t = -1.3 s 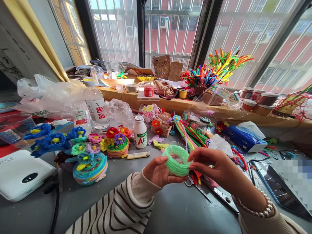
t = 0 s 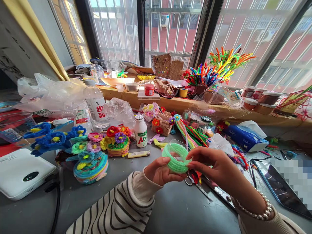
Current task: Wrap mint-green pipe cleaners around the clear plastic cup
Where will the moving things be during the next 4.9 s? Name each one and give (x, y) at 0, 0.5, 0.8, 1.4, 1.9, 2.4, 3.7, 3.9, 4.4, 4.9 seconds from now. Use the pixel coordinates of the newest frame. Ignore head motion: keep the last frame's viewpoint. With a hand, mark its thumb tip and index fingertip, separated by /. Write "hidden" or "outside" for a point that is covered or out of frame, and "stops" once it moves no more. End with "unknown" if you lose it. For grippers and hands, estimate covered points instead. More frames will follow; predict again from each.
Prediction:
clear plastic cup wrapped in mint-green pipe cleaner: (175, 157) (175, 156) (176, 155) (175, 155) (175, 155) (176, 154) (171, 150) (170, 148) (160, 140) (160, 139)
left hand: (169, 159)/(181, 157) (168, 157)/(180, 155) (169, 158)/(181, 154) (172, 162)/(181, 156) (171, 161)/(181, 156) (173, 160)/(181, 155) (168, 154)/(177, 150) (166, 152)/(176, 147) (152, 142)/(165, 140) (152, 142)/(167, 140)
right hand: (186, 164)/(187, 164) (188, 167)/(184, 156) (188, 165)/(186, 158) (188, 165)/(186, 159) (187, 166)/(185, 160) (187, 164)/(185, 159) (196, 164)/(191, 148) (207, 162)/(203, 150) (206, 169)/(208, 166) (199, 168)/(200, 164)

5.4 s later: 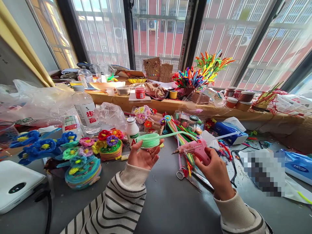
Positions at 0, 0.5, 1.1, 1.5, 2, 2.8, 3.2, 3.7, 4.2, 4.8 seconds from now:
clear plastic cup wrapped in mint-green pipe cleaner: (149, 140) (155, 144) (157, 149) (158, 150) (162, 149) stops
pink hot glue gun: (196, 150) (198, 146) (196, 151) (194, 154) (186, 148) (187, 146) (187, 146) (188, 146) (192, 146) (196, 145)
left hand: (144, 140)/(158, 138) (151, 145)/(163, 144) (154, 157)/(161, 143) (155, 155)/(163, 145) (159, 147)/(166, 154) (159, 148)/(158, 160) (159, 148)/(165, 154) (159, 148)/(164, 155) (159, 148)/(162, 157) (158, 148)/(161, 159)
right hand: (195, 156)/(202, 149) (193, 154)/(203, 149) (191, 163)/(208, 158) (188, 165)/(202, 163) (187, 153)/(202, 152) (188, 152)/(200, 147) (190, 151)/(200, 148) (192, 152)/(201, 148) (194, 153)/(204, 149) (197, 154)/(208, 151)

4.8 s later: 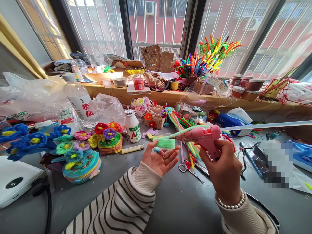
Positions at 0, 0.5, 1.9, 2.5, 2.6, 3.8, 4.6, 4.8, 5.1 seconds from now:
pink hot glue gun: (204, 137) (207, 138) (210, 139) (211, 139) (211, 139) (213, 139) stops
left hand: (159, 141)/(162, 152) (158, 140)/(164, 151) (157, 141)/(172, 144) stops
right hand: (201, 146)/(213, 143) (205, 147)/(217, 144) (209, 148)/(219, 146) (207, 148)/(220, 146) (206, 147)/(220, 146) (210, 148)/(221, 147) stops

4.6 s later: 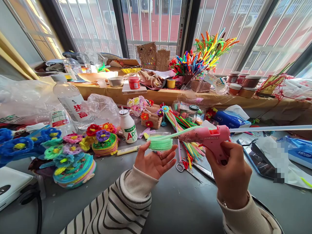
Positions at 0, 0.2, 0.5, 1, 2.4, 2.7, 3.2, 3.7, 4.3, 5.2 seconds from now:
clear plastic cup wrapped in mint-green pipe cleaner: (160, 142) (160, 142) (160, 142) (156, 139) (149, 138) (152, 140) (156, 144) (159, 147) (160, 149) (160, 153)
pink hot glue gun: (210, 138) (211, 138) (211, 138) (216, 137) (179, 164) stops
left hand: (152, 141)/(170, 143) (151, 142)/(170, 143) (151, 143)/(170, 143) (145, 139)/(166, 139) (144, 141)/(157, 136) (145, 143)/(159, 140) (145, 147)/(166, 144) (145, 147)/(169, 146) (145, 148)/(171, 150) (144, 149)/(173, 156)
right hand: (207, 148)/(217, 146) (208, 147)/(219, 146) (208, 147)/(219, 145) (206, 143)/(223, 140) (171, 146)/(176, 152) (174, 143)/(179, 149) (175, 145)/(180, 151) (175, 147)/(172, 134) (176, 151)/(170, 144) (175, 155)/(173, 152)

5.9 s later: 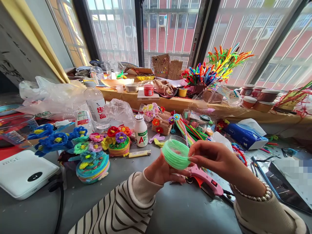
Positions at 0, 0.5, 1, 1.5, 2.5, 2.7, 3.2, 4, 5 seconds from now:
clear plastic cup wrapped in mint-green pipe cleaner: (176, 153) (172, 152) (171, 153) (170, 152) (170, 151) (170, 151) (169, 150) (167, 152) (159, 142)
left hand: (162, 154)/(184, 155) (172, 158)/(177, 149) (170, 157)/(177, 149) (171, 156)/(177, 149) (169, 155)/(175, 148) (168, 155)/(174, 146) (167, 153)/(173, 145) (152, 155)/(172, 144) (153, 141)/(164, 137)
right hand: (189, 160)/(189, 161) (182, 158)/(183, 159) (181, 160)/(182, 159) (181, 158)/(182, 160) (179, 158)/(179, 157) (179, 158)/(179, 158) (178, 156)/(178, 145) (224, 162)/(216, 164) (218, 166)/(213, 179)

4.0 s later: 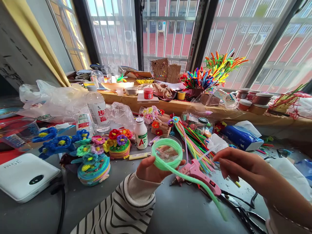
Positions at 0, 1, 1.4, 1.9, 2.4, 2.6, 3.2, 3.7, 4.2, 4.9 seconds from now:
clear plastic cup wrapped in mint-green pipe cleaner: (167, 153) (159, 144) (159, 144) (158, 144) (158, 145) (157, 144) (165, 146) (167, 148) (171, 149) (174, 153)
pink hot glue gun: (195, 174) (195, 174) (195, 174) (195, 174) (192, 171) (197, 167) (217, 155) (218, 154) (215, 153) (215, 151)
left hand: (152, 156)/(171, 146) (154, 143)/(163, 139) (154, 143)/(162, 140) (154, 144)/(160, 142) (154, 144)/(161, 142) (153, 143)/(161, 141) (158, 147)/(165, 141) (161, 148)/(167, 140) (165, 148)/(174, 151) (168, 150)/(179, 154)
right hand: (221, 162)/(213, 164) (215, 166)/(211, 179) (210, 170)/(208, 176) (201, 175)/(205, 172) (195, 176)/(197, 170) (200, 171)/(202, 164) (210, 162)/(220, 158) (213, 161)/(223, 157) (205, 159)/(217, 158) (206, 156)/(218, 153)

